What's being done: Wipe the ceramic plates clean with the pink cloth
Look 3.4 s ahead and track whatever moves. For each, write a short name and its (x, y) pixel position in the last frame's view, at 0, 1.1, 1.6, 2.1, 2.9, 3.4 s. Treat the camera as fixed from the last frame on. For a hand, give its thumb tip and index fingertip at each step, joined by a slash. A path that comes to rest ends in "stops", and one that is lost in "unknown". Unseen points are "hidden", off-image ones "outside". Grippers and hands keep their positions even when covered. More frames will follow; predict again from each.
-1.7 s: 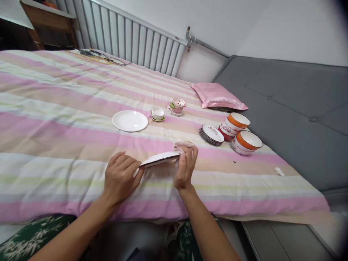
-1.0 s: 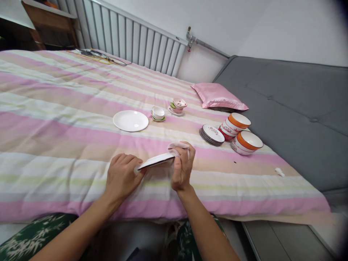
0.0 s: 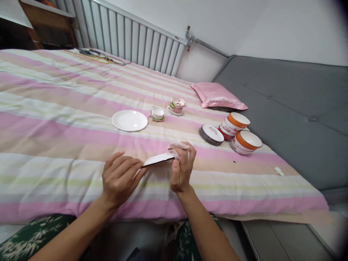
dark-rimmed floral plate: (159, 159) (161, 158) (157, 160) (157, 155) (140, 143) (154, 148)
pink cloth: (178, 149) (184, 147) (179, 148) (192, 152) (162, 176) (165, 173)
left hand: (143, 167)/(145, 166) (142, 166)/(144, 164) (144, 165)/(145, 155) (139, 159)/(142, 158) (135, 155)/(136, 156) (141, 152)/(147, 161)
right hand: (177, 161)/(171, 150) (184, 156)/(176, 148) (180, 157)/(171, 150) (206, 147)/(194, 146) (157, 157)/(156, 164) (163, 156)/(162, 160)

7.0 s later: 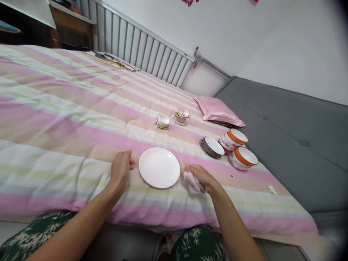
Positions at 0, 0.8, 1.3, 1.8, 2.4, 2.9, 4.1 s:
plain white plate: (159, 167) (159, 167) (159, 167) (159, 167) (159, 167) (161, 166) (166, 167)
pink cloth: (192, 183) (160, 162) (163, 167) (164, 173) (159, 166) (153, 167) (174, 154)
left hand: (130, 150)/(131, 154) (142, 157)/(140, 154) (147, 173)/(162, 168) (156, 181)/(160, 175) (145, 160)/(142, 158) (150, 160)/(148, 159) (164, 175)/(164, 162)
right hand: (185, 164)/(185, 169) (174, 167)/(170, 155) (172, 175)/(166, 173) (174, 176)/(172, 172) (175, 161)/(177, 155) (149, 177)/(152, 162) (171, 159)/(177, 148)

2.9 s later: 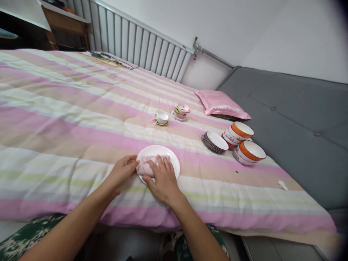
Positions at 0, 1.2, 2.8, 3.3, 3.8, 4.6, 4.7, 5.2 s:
plain white plate: (158, 165) (164, 165) (165, 156) (155, 164) (168, 156) (164, 157) (162, 158) (170, 161)
pink cloth: (150, 166) (171, 151) hidden (164, 159) (190, 145) (180, 162) (180, 160) (157, 165)
left hand: (144, 160)/(144, 158) (159, 175)/(160, 160) (147, 167)/(155, 152) (149, 168)/(159, 159) (150, 166)/(153, 153) (143, 160)/(147, 155) (142, 162)/(146, 156) (149, 167)/(154, 165)
right hand: (144, 178)/(148, 161) (168, 157)/(175, 146) unknown

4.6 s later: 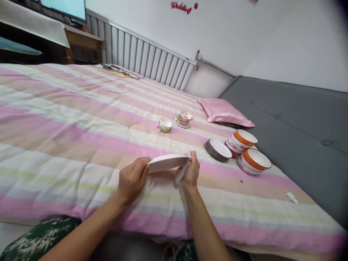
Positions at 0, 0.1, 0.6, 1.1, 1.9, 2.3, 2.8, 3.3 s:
plain white plate: (167, 163) (166, 164) (174, 167) (164, 162) (164, 164) (165, 164) (173, 166) (162, 165)
pink cloth: (183, 169) (183, 167) (161, 170) (182, 166) (181, 158) (183, 154) (190, 156) (173, 170)
left hand: (148, 165)/(152, 161) (147, 167)/(151, 161) (154, 172)/(159, 170) (146, 162)/(151, 158) (148, 165)/(153, 160) (148, 165)/(153, 160) (152, 172)/(160, 166) (149, 167)/(155, 162)
right hand: (197, 152)/(185, 156) (196, 152)/(183, 156) (155, 169)/(159, 167) (194, 152)/(181, 154) (187, 155)/(182, 148) (187, 165)/(181, 150) (198, 162)/(191, 153) (175, 185)/(170, 156)

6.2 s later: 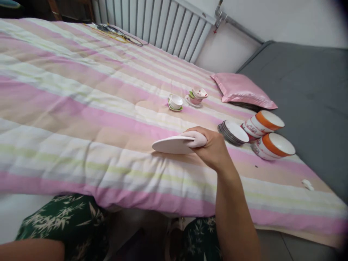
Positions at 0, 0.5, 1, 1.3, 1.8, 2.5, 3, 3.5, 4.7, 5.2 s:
plain white plate: (174, 145) (175, 144) (190, 140) (193, 142) (181, 142) (174, 146) (178, 143) (180, 149) (171, 145) (164, 143)
pink cloth: (196, 139) (197, 138) (214, 134) (219, 138) (201, 144) (192, 148) (196, 147) (194, 149) (186, 150) (168, 152)
right hand: (189, 144)/(183, 136) (189, 143)/(185, 135) (202, 139)/(202, 132) (207, 141)/(207, 134) (193, 147)/(192, 136) (186, 148)/(184, 140) (189, 147)/(188, 139) (188, 148)/(186, 142) (183, 150)/(180, 140) (168, 159)/(168, 139)

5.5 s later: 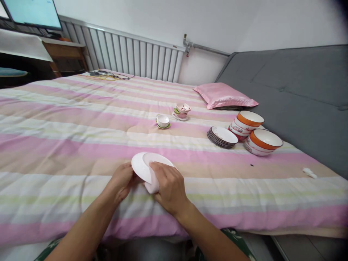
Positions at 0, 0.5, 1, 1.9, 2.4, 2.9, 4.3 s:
plain white plate: (152, 167) (153, 171) (152, 172) (160, 165) (163, 169) (166, 162) (159, 169)
pink cloth: (153, 175) (140, 185) (181, 162) (159, 173) (184, 152) (150, 185) (182, 163)
right hand: (151, 184)/(150, 163) (135, 201)/(138, 173) (181, 150)/(182, 147) (160, 177)/(152, 160) (182, 157)/(182, 142) (142, 196)/(138, 170) (184, 150)/(178, 151)

